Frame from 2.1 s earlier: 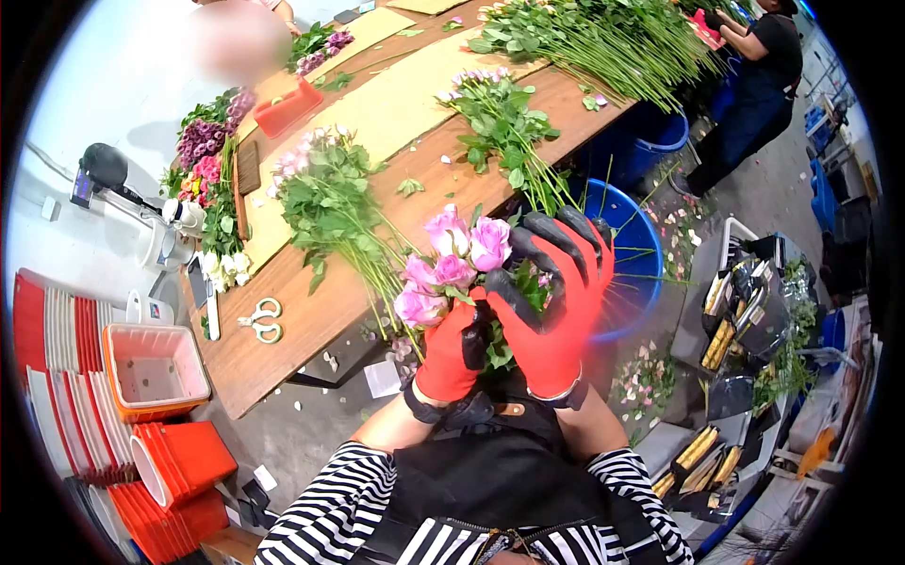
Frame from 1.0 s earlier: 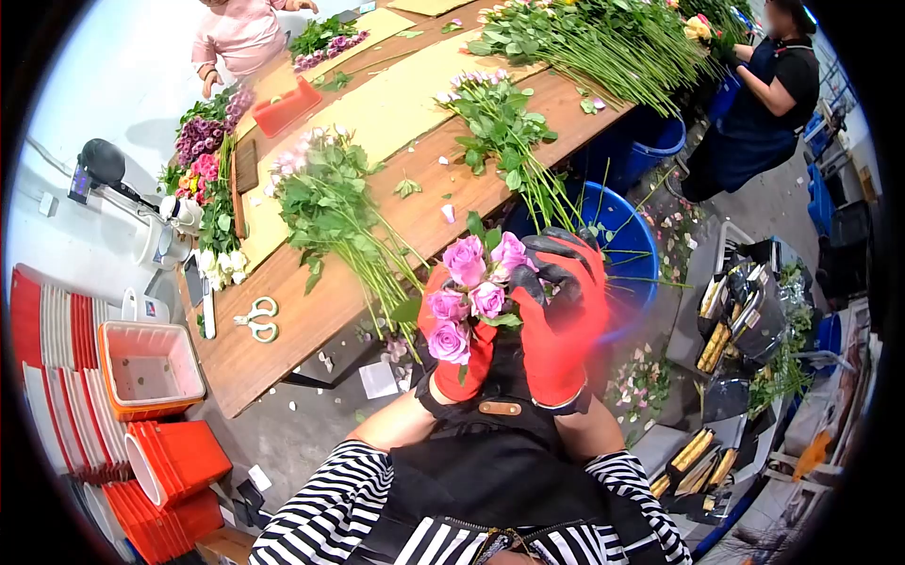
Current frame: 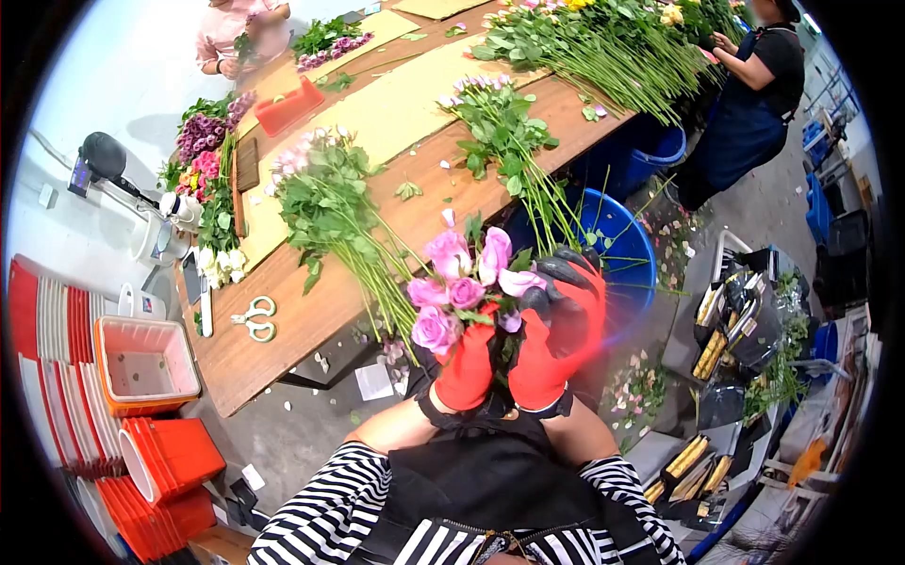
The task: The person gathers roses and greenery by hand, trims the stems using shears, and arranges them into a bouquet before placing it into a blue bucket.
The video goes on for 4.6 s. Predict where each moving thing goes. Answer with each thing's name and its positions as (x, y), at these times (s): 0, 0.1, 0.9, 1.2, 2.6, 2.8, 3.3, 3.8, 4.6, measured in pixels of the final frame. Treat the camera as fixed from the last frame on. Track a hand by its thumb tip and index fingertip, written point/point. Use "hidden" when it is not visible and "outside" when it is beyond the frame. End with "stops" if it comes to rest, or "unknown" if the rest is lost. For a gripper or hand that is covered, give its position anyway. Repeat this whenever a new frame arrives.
bunch of pink roses: (471, 294) (466, 288) (490, 296) (489, 298) (467, 291) (471, 294) (478, 295) (471, 283) (538, 308)
left hand: (480, 322)/(492, 304) (471, 315)/(486, 297) (500, 321)/(514, 293) (498, 314)/(507, 293) (468, 298)/(485, 268) (475, 302)/(491, 277) (473, 306)/(487, 283) (467, 284)/(487, 264) (546, 325)/(554, 290)
right hand: (527, 301)/(551, 281) (539, 296)/(567, 271) (552, 278)/(539, 260) (550, 275)/(537, 255) (524, 302)/(539, 259) (516, 304)/(524, 263) (515, 300)/(522, 264) (547, 275)/(534, 248) (574, 293)/(586, 256)

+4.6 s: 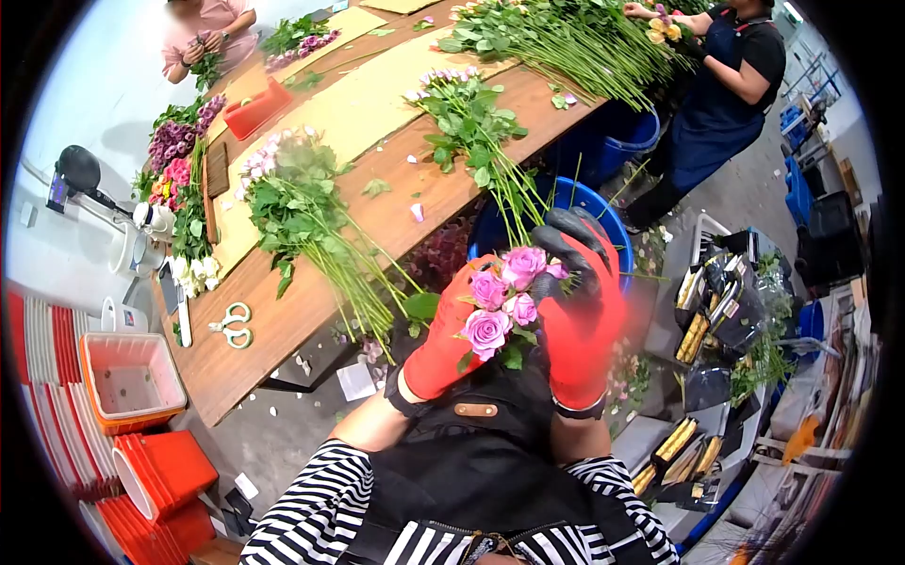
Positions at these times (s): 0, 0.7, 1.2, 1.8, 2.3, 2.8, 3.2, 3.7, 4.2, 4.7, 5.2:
bunch of pink roses: (503, 302) (495, 293) (495, 295) (494, 297) (492, 292) (499, 306) (472, 283) (484, 300) (491, 297) (480, 282) (452, 272)
left hand: (515, 319)/(521, 282) (492, 301)/(493, 269) (489, 301)/(492, 270) (489, 298)/(490, 269) (494, 304)/(484, 274) (497, 303)/(485, 271) (465, 288)/(463, 267) (494, 310)/(485, 286) (491, 302)/(487, 277) (442, 282)/(455, 256) (438, 289)/(447, 259)
right hand: (539, 285)/(549, 246) (551, 277)/(555, 243) (542, 275)/(557, 245) (541, 279)/(556, 266) (555, 286)/(563, 260) (524, 289)/(543, 266) (524, 288)/(538, 270) (511, 274)/(524, 235) (525, 274)/(537, 246) (567, 262)/(570, 227) (556, 254)/(555, 221)

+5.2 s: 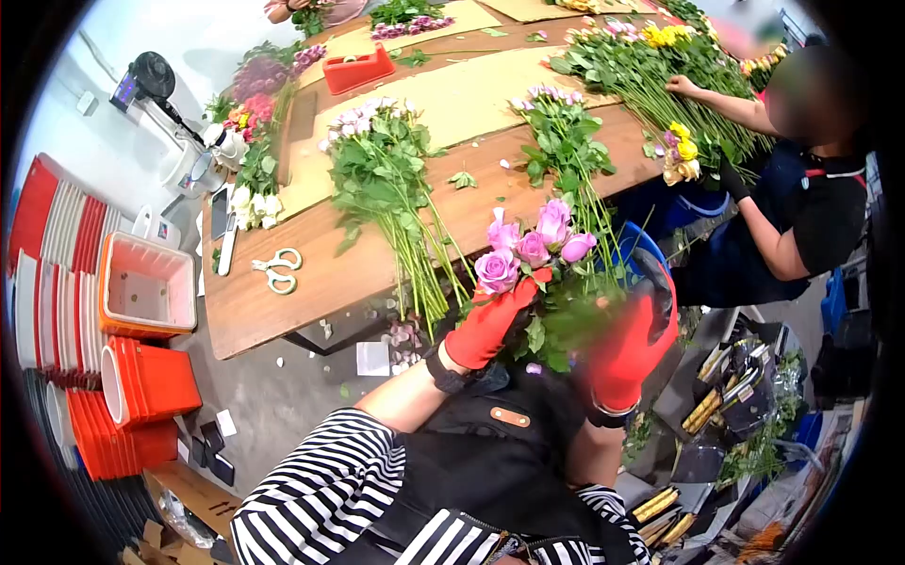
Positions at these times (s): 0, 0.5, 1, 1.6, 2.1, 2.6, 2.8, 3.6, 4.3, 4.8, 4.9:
bunch of pink roses: (540, 282) (496, 256) (472, 226) (570, 192) (680, 217) (748, 270) (747, 271) (695, 251) (642, 227) (683, 234) (683, 230)
left hand: (524, 294)/(538, 269) (473, 234)/(470, 185) (415, 164)/(413, 133) (555, 264)/(559, 225) (599, 330)/(613, 303) (668, 348)/(680, 229) (683, 343)/(705, 263) (665, 312)/(674, 272) (655, 346)/(669, 307) (614, 352)/(631, 326) (617, 338)/(633, 290)
right hand: (639, 292)/(645, 263) (532, 349)/(557, 282) (546, 336)/(556, 302) (559, 323)/(566, 304) (638, 327)/(631, 315) (677, 375)/(663, 361) (671, 377)/(659, 358) (633, 360)/(630, 348) (638, 358)/(656, 345) (655, 345)/(669, 336) (650, 348)/(659, 338)

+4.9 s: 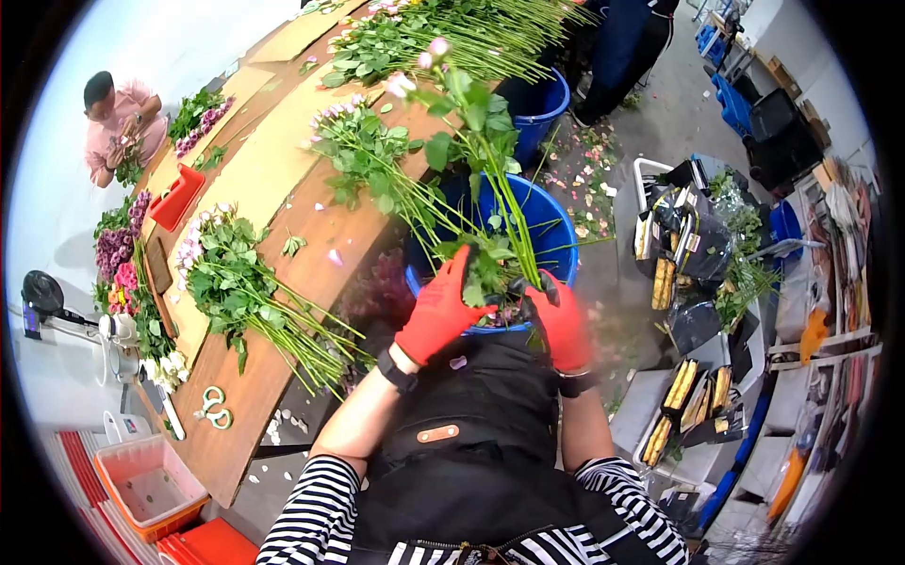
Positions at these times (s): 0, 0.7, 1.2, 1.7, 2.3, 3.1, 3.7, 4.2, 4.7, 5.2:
bunch of pink roses: (488, 162) (435, 153) (364, 163) (336, 175) hidden hidden hidden hidden hidden hidden
pile of leafy pink roses: (243, 290) (243, 290) (243, 290) (240, 288) (237, 277) (254, 265) (260, 263) (259, 262) (268, 271) (278, 237)
pair of pink roses: hidden hidden hidden hidden hidden hidden hidden (260, 235) (276, 222) (349, 310)
left hand: (484, 305)/(469, 253) (478, 301)/(479, 272) (405, 363)/(388, 322) (309, 361)/(291, 362) (313, 355)/(292, 346) (304, 330)/(281, 315) (308, 312)/(285, 299) (323, 307)/(303, 287) (325, 313)/(307, 289) (249, 293)/(257, 271)
right hand: (529, 292)/(535, 274) (503, 292)/(507, 275) (411, 202)/(427, 165) (297, 330)/(295, 302) (287, 303)/(286, 286) (311, 275)/(311, 258) (330, 283)/(331, 272) (336, 287)/(338, 264) (357, 289)/(353, 271) (459, 370)/(450, 347)

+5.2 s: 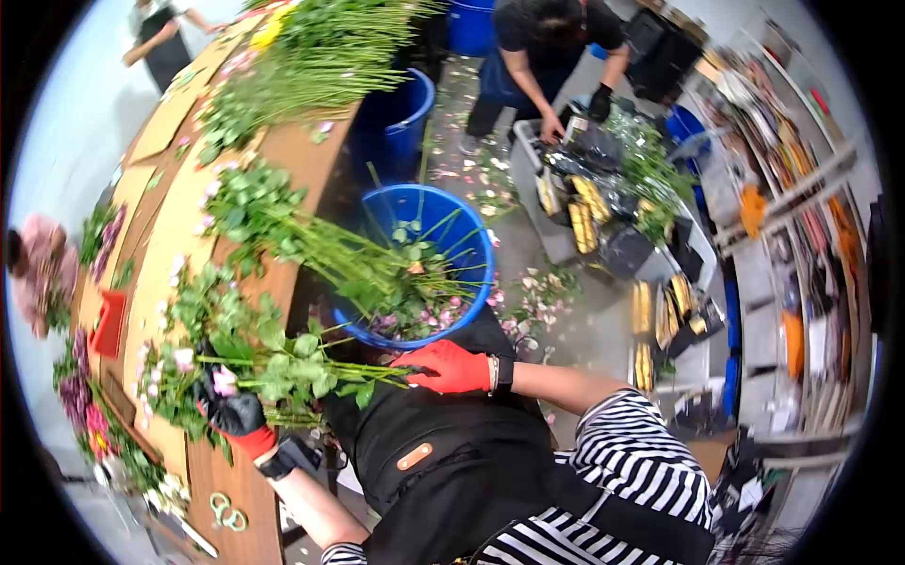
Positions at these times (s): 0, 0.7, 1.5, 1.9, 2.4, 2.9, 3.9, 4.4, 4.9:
pair of pink roses: (290, 370) (353, 361) (375, 336) (351, 298) (296, 273) (295, 297) (293, 416) (387, 404) (339, 394)
left hand: (200, 390)/(199, 367) (269, 376)/(236, 349) (332, 353)/(308, 311) (321, 304)/(287, 268) (259, 254)/(249, 228) (250, 278)/(242, 251) (274, 428)/(255, 405) (392, 406)/(376, 364) (367, 398)/(336, 368)
right hand: (411, 385)/(394, 367) (464, 363)/(454, 344) (449, 353)/(442, 328) (420, 322)/(413, 301) (380, 310)/(374, 288) (388, 331)/(380, 305) (425, 393)/(429, 340) (454, 389)/(432, 318) (358, 384)/(330, 335)

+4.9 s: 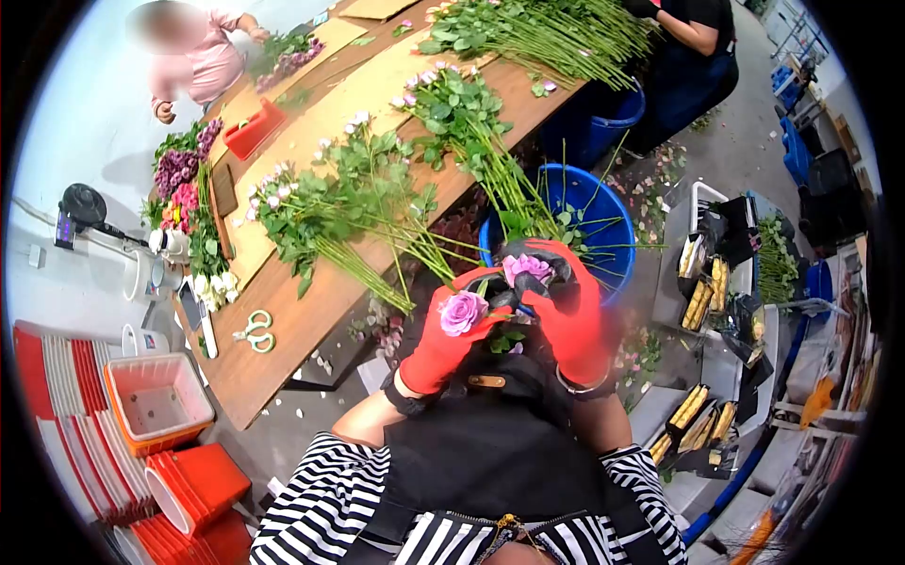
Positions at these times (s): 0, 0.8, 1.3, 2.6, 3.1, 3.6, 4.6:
pair of pink roses: (493, 297) (499, 285) (499, 281) (496, 279) (491, 275) (505, 257) (520, 270)
left hand: (505, 313)/(499, 277) (500, 289)/(488, 257) (495, 299)/(488, 264) (506, 294)/(493, 259) (503, 297)/(493, 254) (520, 274)/(516, 241) (523, 296)/(515, 259)
right hand: (518, 298)/(528, 252) (518, 285)/(539, 248) (546, 267)/(564, 227) (549, 270)/(564, 242) (562, 264)/(555, 250) (491, 294)/(518, 251) (555, 290)/(577, 251)

